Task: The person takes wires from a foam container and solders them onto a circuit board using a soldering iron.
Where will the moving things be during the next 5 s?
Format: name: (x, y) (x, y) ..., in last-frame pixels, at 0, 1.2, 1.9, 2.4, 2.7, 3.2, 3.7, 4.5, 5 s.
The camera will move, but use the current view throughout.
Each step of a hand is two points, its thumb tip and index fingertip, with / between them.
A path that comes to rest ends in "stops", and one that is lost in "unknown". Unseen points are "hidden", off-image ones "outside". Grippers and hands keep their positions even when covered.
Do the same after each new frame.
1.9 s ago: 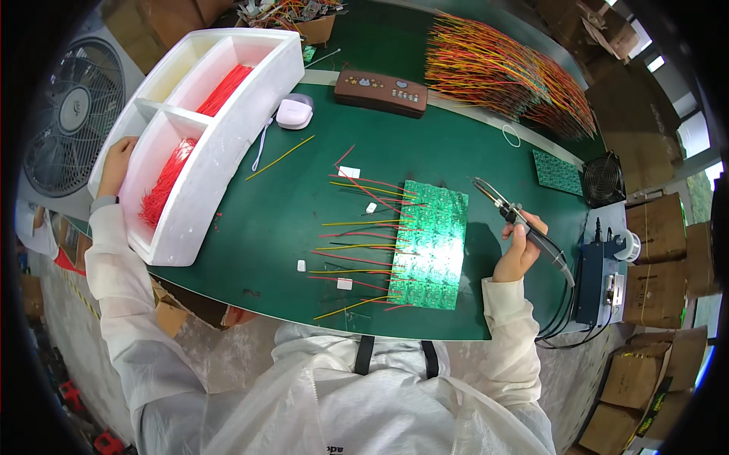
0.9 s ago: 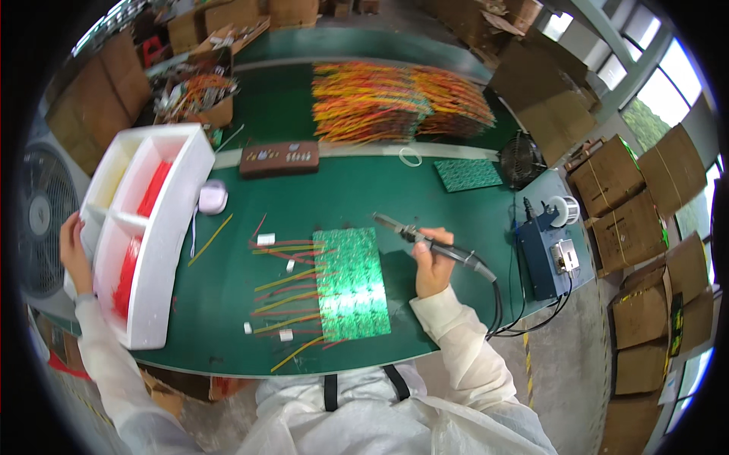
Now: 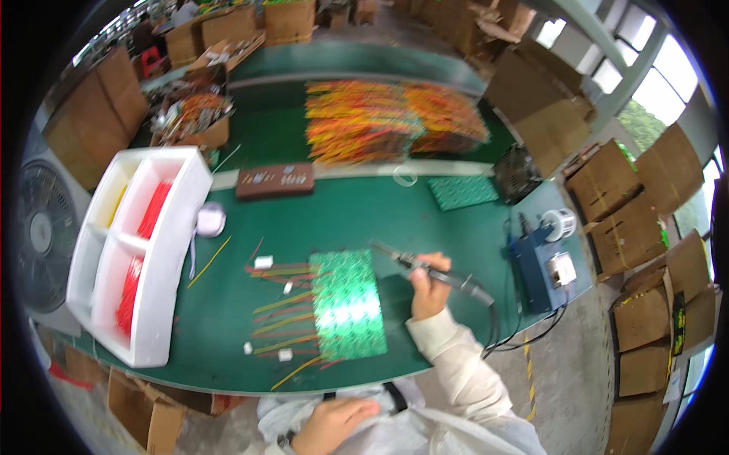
soldering iron: (428, 271) (408, 292) (408, 294) (407, 302) (407, 299) (408, 297) (408, 297) (408, 300) (419, 283)
left hand: (375, 410)/(375, 406) (325, 295)/(326, 291) stops
right hand: (414, 271)/(421, 260) (405, 295)/(408, 285) (402, 297)/(405, 287) (399, 306)/(405, 292) (398, 307)/(405, 291) (403, 301)/(408, 289) (402, 302)/(406, 289) (400, 305)/(408, 291) (422, 284)/(422, 275)

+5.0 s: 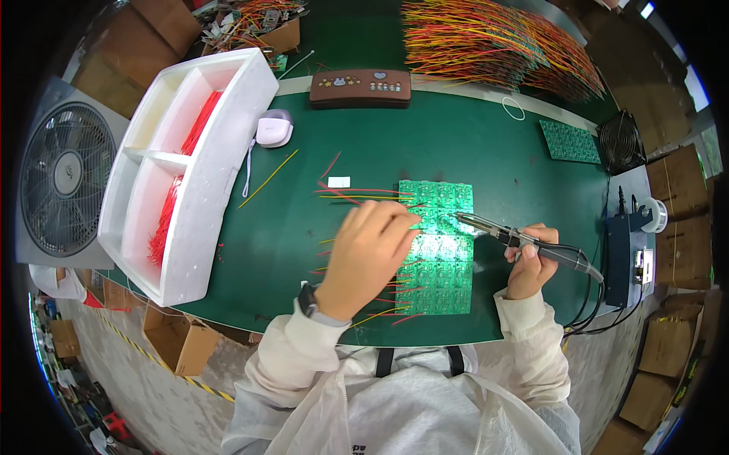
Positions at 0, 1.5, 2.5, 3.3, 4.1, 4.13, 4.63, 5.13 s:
soldering iron: (524, 241) (524, 244) (523, 266) (509, 273) stops
thin black wire: hidden hidden (410, 258) (422, 255) (426, 256) stops
left hand: (405, 235)/(407, 224) (133, 200)/(134, 197) (415, 259)/(418, 253) stops
right hand: (529, 243)/(527, 232) (515, 241)/(518, 231) (527, 270)/(525, 255) (510, 280)/(514, 262) (507, 285)/(512, 268) stops

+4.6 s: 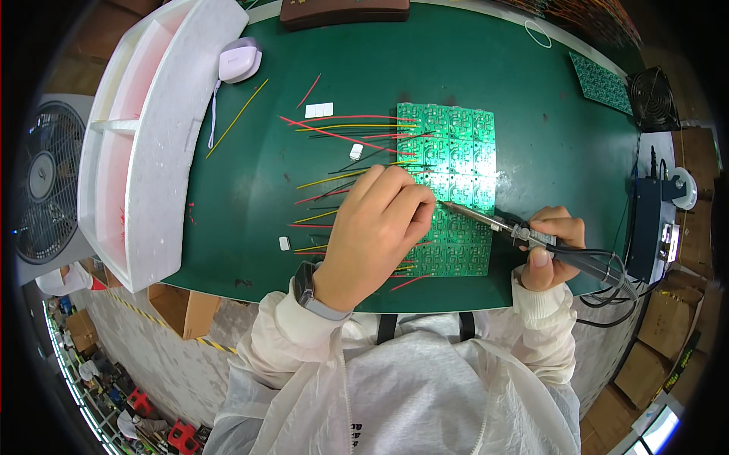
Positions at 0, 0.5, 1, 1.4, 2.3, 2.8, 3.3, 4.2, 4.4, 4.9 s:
soldering iron: (535, 239) (537, 237) (537, 238) (552, 235) (553, 220) (544, 198) (540, 195) (540, 197) stops
thin black wire: (376, 167) (376, 167) (376, 167) (376, 167) (383, 166) (404, 165) (401, 184) stops
thin black wire: (434, 202) (435, 203) (434, 202) (435, 202) (416, 218) stops
left hand: (419, 208)/(423, 202) (417, 207)/(423, 201) (418, 208)/(425, 202) (416, 207)/(424, 203) (356, 178)/(352, 169) (414, 167)/(415, 156) (419, 171)/(422, 164) stops
right hand: (534, 249)/(539, 224) (535, 248)/(541, 222) (534, 250)/(542, 225) (560, 249)/(559, 225) (565, 233)/(562, 207) (551, 204)/(548, 183) (544, 202)/(543, 183) (541, 207)/(543, 185) stops

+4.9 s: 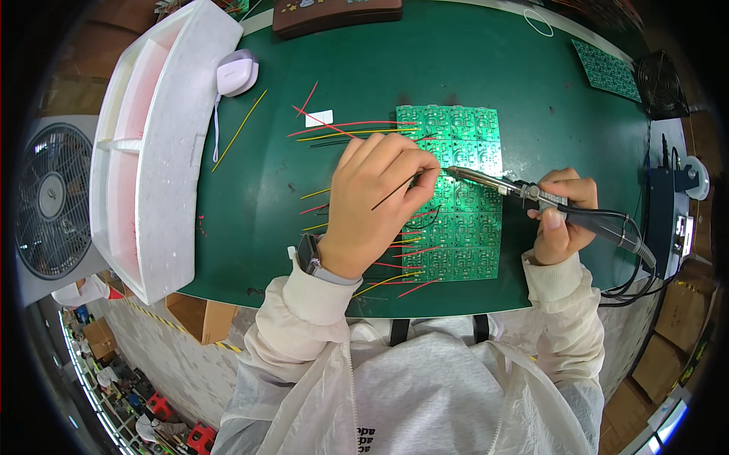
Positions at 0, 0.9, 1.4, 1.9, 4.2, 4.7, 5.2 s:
soldering iron: (548, 200) (559, 206) (567, 198) (573, 178) (559, 193) (565, 196) (573, 211)
green circuit board panel with attached wires: (450, 193) (450, 193) (450, 193) (448, 193) (445, 156) stops
thin black wire: (403, 184) (408, 197) (413, 181) (374, 127) stops
left hand: (425, 174)/(427, 170) (426, 177)/(427, 172) (424, 174)/(423, 167) (451, 298)/(460, 273) unknown
right hand: (547, 210)/(551, 186) (558, 218)/(562, 193) (571, 209)/(571, 185) (578, 184)/(577, 167) (549, 188)/(557, 178) (555, 188)/(565, 179) (559, 199)/(568, 197)

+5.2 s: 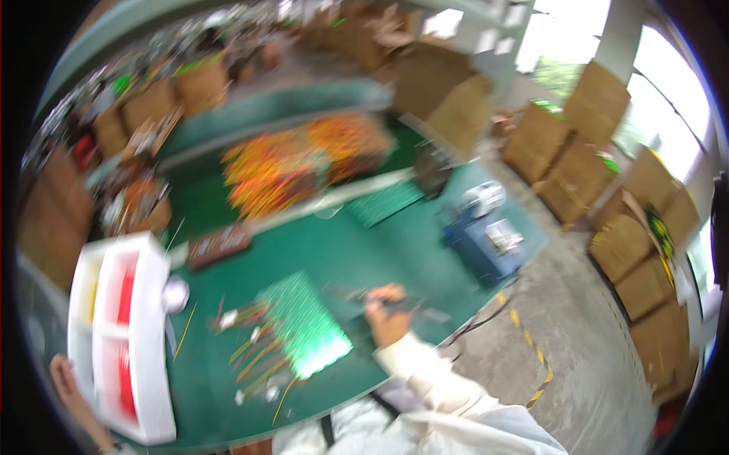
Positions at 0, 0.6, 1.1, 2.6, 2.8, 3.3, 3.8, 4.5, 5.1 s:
soldering iron: (385, 303) (375, 306) (366, 320) (359, 325) (360, 326) (361, 329) (359, 333) (359, 334) (379, 312)
left hand: (77, 380)/(83, 379) (325, 375)/(322, 369) (294, 342)/(291, 335) unknown
right hand: (371, 303)/(376, 298) (374, 309)/(380, 297) (365, 323)/(371, 313) (360, 329)/(364, 316) (360, 331)/(365, 318) (359, 337)/(366, 322) (358, 342)/(362, 325) (359, 344)/(362, 324) (387, 314)/(389, 303)

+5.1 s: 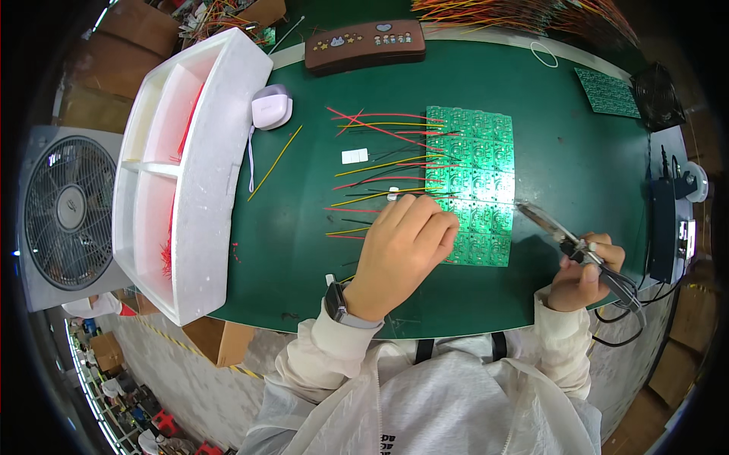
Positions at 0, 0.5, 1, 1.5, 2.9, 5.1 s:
soldering iron: (581, 250) (544, 256) (545, 254) (547, 254) (580, 231) (563, 226)
thin black wire: (454, 224) (454, 224) (455, 225) (453, 226) (405, 199) (405, 199)
left hand: (440, 227)/(446, 226) (443, 229)/(446, 225) (442, 229)/(448, 224) (445, 229)/(450, 225) (465, 269)/(474, 249) (313, 235)/(313, 228)
right hand: (595, 268)/(593, 243) (549, 263)/(554, 245) (549, 261)/(553, 243) (548, 260)/(552, 243) (590, 242)/(591, 224) (553, 225)/(563, 211)

